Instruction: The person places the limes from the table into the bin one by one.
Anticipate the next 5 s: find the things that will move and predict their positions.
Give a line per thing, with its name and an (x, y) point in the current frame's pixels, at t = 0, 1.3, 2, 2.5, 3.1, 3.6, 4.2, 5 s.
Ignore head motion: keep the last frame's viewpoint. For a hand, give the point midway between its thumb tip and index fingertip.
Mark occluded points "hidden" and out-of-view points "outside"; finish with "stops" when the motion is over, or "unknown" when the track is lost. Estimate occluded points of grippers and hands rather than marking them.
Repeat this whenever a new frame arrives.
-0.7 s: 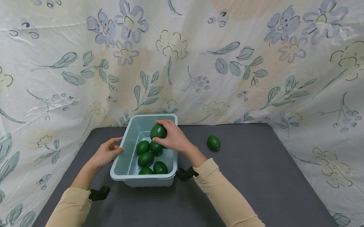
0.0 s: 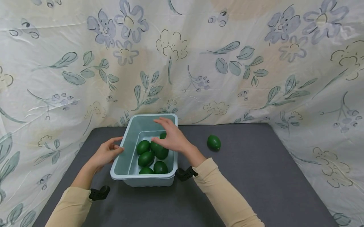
green lime: (214, 143) (214, 143) (214, 143) (214, 141) (213, 141) (213, 140) (207, 132) (196, 127)
right hand: (154, 130) (191, 124) (207, 131) (213, 135) (213, 139) (212, 138) (206, 130) (194, 125)

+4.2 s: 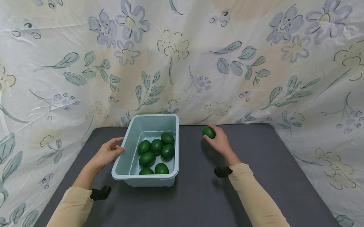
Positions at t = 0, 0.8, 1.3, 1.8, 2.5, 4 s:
green lime: (209, 132) (197, 127) (189, 125) (178, 123) (164, 127) (150, 161)
right hand: (207, 130) (195, 126) (186, 123) (175, 121) (161, 125) (157, 132)

